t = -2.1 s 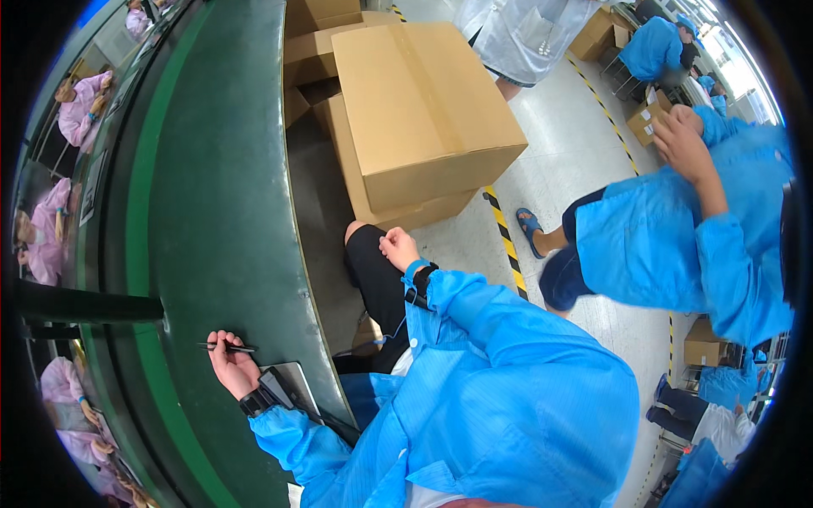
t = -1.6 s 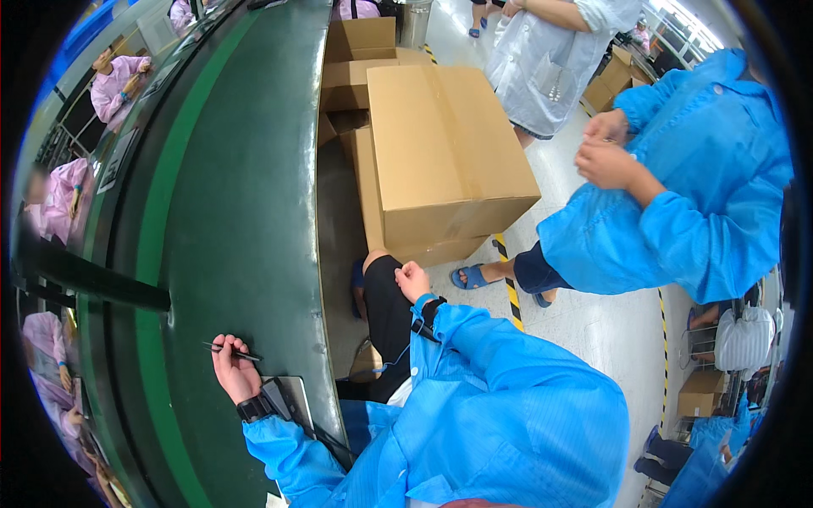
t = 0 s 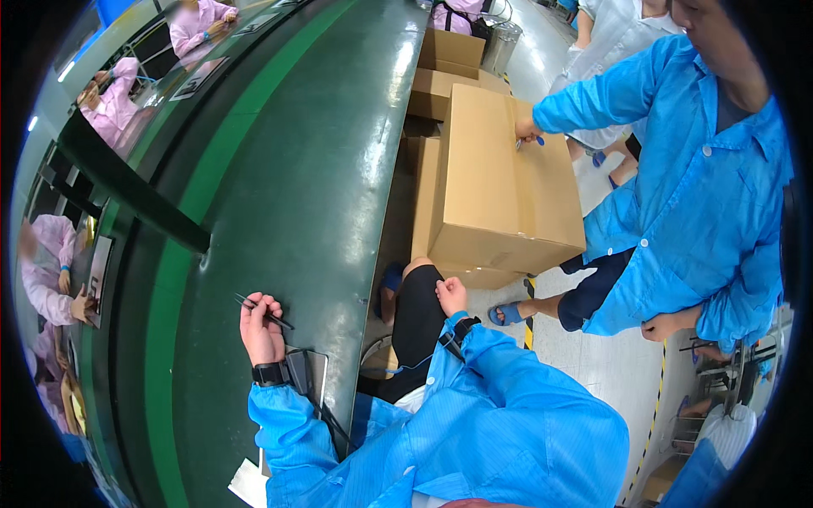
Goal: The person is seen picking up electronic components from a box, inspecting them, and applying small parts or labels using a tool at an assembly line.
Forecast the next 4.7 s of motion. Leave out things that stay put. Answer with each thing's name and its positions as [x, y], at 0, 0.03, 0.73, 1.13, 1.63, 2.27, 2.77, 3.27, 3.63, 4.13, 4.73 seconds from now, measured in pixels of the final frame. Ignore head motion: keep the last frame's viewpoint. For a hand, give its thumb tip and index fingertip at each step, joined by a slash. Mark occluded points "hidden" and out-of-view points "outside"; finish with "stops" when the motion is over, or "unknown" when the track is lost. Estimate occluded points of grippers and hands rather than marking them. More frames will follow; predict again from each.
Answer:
black tweezers: [264, 312] [265, 312] [261, 312] [278, 314] [300, 241] [286, 238] [285, 239] [285, 238] [288, 239] stops
left hand: [260, 300]/[259, 293] [260, 300]/[259, 293] [255, 298]/[257, 288] [267, 287]/[269, 273] [306, 244]/[298, 228] [299, 238]/[295, 232] [297, 237]/[293, 232] [298, 238]/[294, 233] [299, 239]/[295, 234] stops
right hand: [439, 280]/[442, 286] [438, 280]/[442, 286] [437, 281]/[440, 287] [434, 281]/[438, 287] [435, 283]/[439, 289] [436, 282]/[439, 288] [436, 282]/[439, 288] [436, 282]/[439, 288] [438, 281]/[441, 286] [471, 245]/[476, 236] [503, 218]/[519, 217]

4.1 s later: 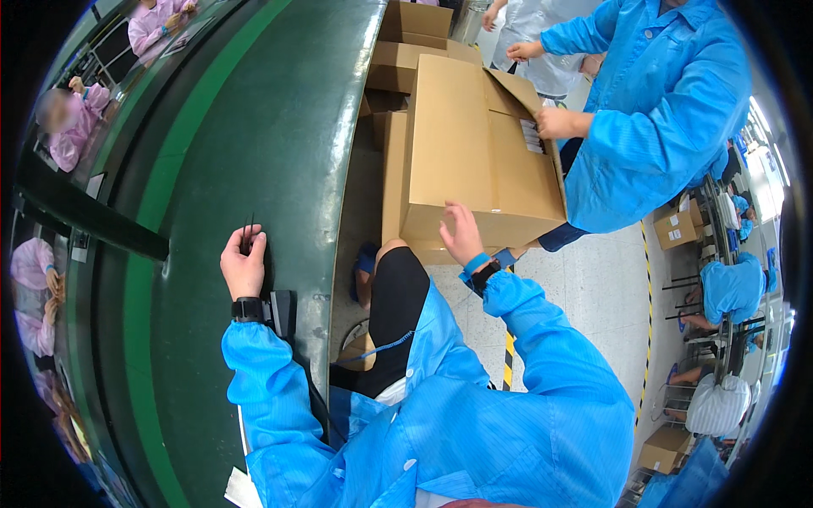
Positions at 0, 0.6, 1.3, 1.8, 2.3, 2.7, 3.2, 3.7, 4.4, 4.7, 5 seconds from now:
black tweezers: [248, 236] [251, 235] [248, 242] [247, 244] [254, 242] [249, 245] [244, 243] [244, 259] [241, 262] [242, 266] [244, 258]
large cardboard box of sleeved parts: [485, 150] [485, 150] [481, 156] [482, 160] [476, 136] [490, 142] [499, 153] [499, 153] [483, 152] [479, 147] [477, 143]
left hand: [259, 234]/[256, 229] [264, 234]/[260, 228] [261, 238]/[258, 234] [262, 233]/[258, 229] [267, 236]/[264, 233] [262, 238]/[260, 235] [253, 235]/[249, 228] [244, 271]/[237, 251] [247, 262]/[241, 251] stops
right hand: [443, 224]/[448, 214] [477, 192]/[495, 190] [476, 197]/[489, 189] [485, 165]/[493, 160] [454, 135]/[459, 130] [399, 130]/[410, 142] [406, 306]/[407, 306] [476, 244]/[476, 235] [446, 287]/[447, 279] [429, 260]/[437, 258] [422, 249]/[426, 253]

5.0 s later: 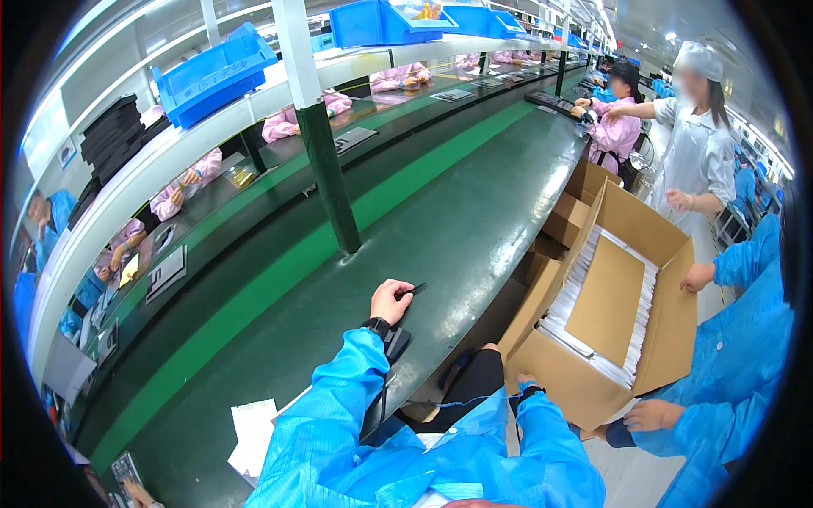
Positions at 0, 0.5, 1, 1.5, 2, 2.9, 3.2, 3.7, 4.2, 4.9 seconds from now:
left hand: [410, 295]/[409, 287] [410, 297]/[410, 290] [401, 294]/[402, 287] [401, 296]/[402, 288] [404, 298]/[405, 291] [578, 288]/[588, 273] [544, 284]/[546, 266] [553, 281]/[557, 259] [568, 281]/[571, 262] [541, 315]/[542, 311]
right hand: [518, 376]/[518, 382] [574, 345]/[580, 339] [557, 353]/[561, 349] [576, 298]/[585, 294] [520, 289]/[517, 260] [578, 345]/[590, 330] [633, 387]/[647, 383] [630, 386]/[648, 382] [636, 384]/[645, 388] [641, 395]/[639, 402]

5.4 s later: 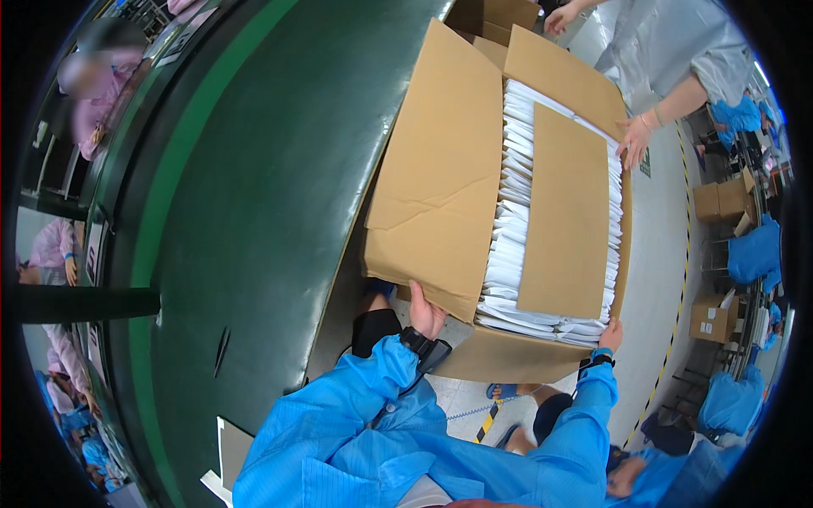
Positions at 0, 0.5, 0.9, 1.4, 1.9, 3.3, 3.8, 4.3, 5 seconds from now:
large cardboard box of sleeved parts: [553, 222] [546, 217] [551, 215] [552, 221] [540, 220] [546, 238] [542, 227] [542, 220] [542, 220]
flat cardboard sheet: [568, 212] [568, 212] [568, 212] [568, 212] [568, 212] [568, 212] [568, 212] [562, 219] [364, 142]
left hand: [411, 281]/[435, 269] [405, 265]/[426, 261] [413, 273]/[435, 269] [406, 273]/[430, 271] [396, 286]/[414, 299] [443, 372]/[436, 378] [436, 324]/[431, 325] [418, 376]/[420, 372] [352, 415]/[356, 409]
right hand: [614, 317]/[611, 320] [613, 284]/[624, 279] [433, 167]/[448, 128] [422, 143]/[443, 107] [394, 230]/[394, 224] [503, 378]/[503, 381] [491, 344]/[489, 342] [560, 282]/[585, 279] [443, 243]/[437, 225]

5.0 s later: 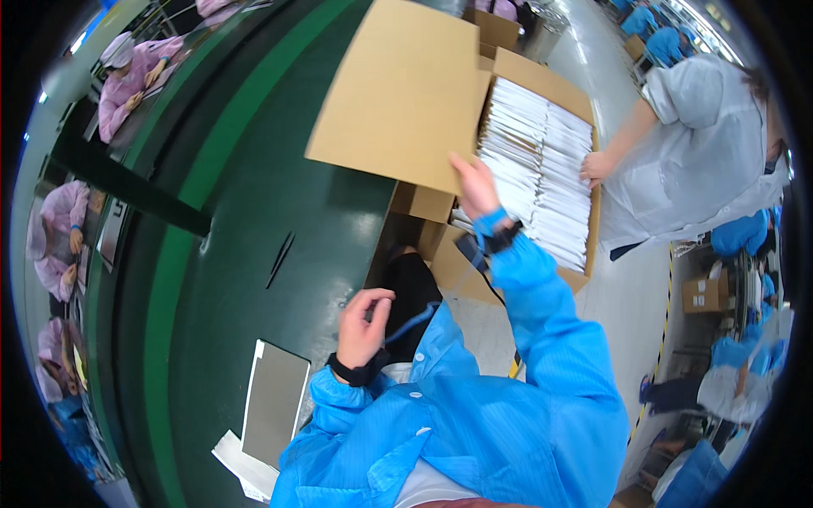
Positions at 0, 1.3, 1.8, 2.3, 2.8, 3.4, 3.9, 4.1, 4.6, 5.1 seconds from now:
flat cardboard sheet: [400, 91] [358, 85] stops
white translucent sleeve: hidden [495, 210] [511, 203] [402, 309] [289, 343] [265, 345] [247, 358] [231, 368] [229, 362] [221, 424]
white translucent sleeve with part inside: hidden hidden hidden hidden [481, 221] [514, 216] [386, 104] [335, 108] [336, 180] [328, 189]
left hand: [387, 301]/[390, 295] [380, 290]/[382, 287] [451, 270]/[454, 260] [350, 325]/[345, 296] [231, 363]/[244, 349] [209, 337]/[221, 323] [227, 344]/[237, 330] [239, 348]/[239, 330] [245, 362]/[233, 342] [233, 383]/[243, 360]
right hand: [453, 154]/[446, 150] [524, 195]/[526, 192] [546, 155]/[553, 150] [536, 288]/[533, 287] [492, 234]/[492, 232] [554, 196]/[557, 191] [456, 26]/[457, 24] [392, 61]/[387, 67] [404, 172]/[408, 165] [265, 280]/[258, 272]

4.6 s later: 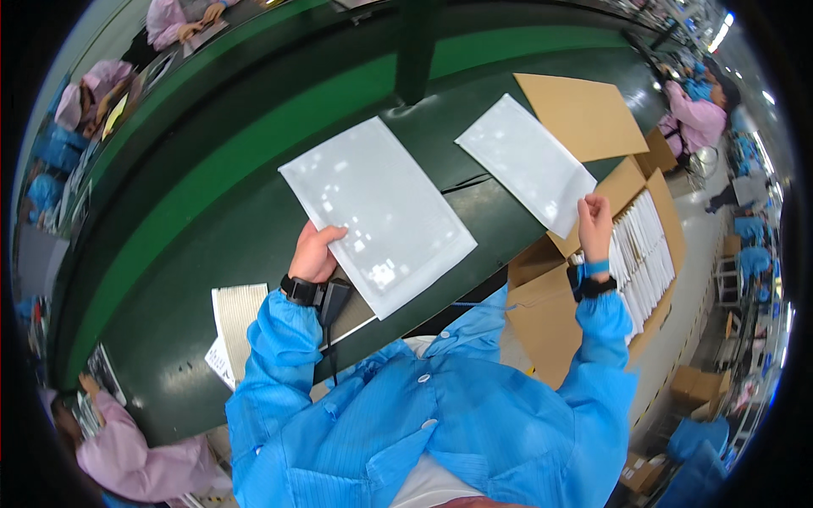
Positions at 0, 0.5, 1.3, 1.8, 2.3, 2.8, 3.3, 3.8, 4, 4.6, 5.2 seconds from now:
black tweezers: [466, 184] [466, 184] [466, 184] [466, 184] [466, 184] [466, 184] [469, 184] [443, 187] [414, 205] [409, 206] [398, 205]
white translucent sleeve: [377, 216] [391, 252] [382, 207] [383, 239] [360, 161] [316, 202] stops
gray tablet back cover: hidden hidden hidden [381, 241] [223, 319] [269, 217] [315, 201] stops
left hand: [341, 230]/[339, 205] [337, 238]/[352, 227] [308, 277]/[307, 258] [303, 277]/[308, 263] [183, 374]/[187, 359] [203, 245]/[215, 235] [240, 233]/[235, 236] [333, 334]/[329, 319] [379, 313]/[375, 291] [389, 291]/[383, 260] [390, 289]/[383, 260]
right hand: [580, 201]/[582, 198] [456, 182]/[440, 170] [485, 205]/[477, 186] [488, 210]/[474, 205] [452, 140]/[452, 137] [428, 181]/[428, 172] [493, 184]/[479, 163] [437, 207]/[435, 186] [405, 215]/[402, 199] [409, 210]/[404, 206] [398, 211]/[392, 207]

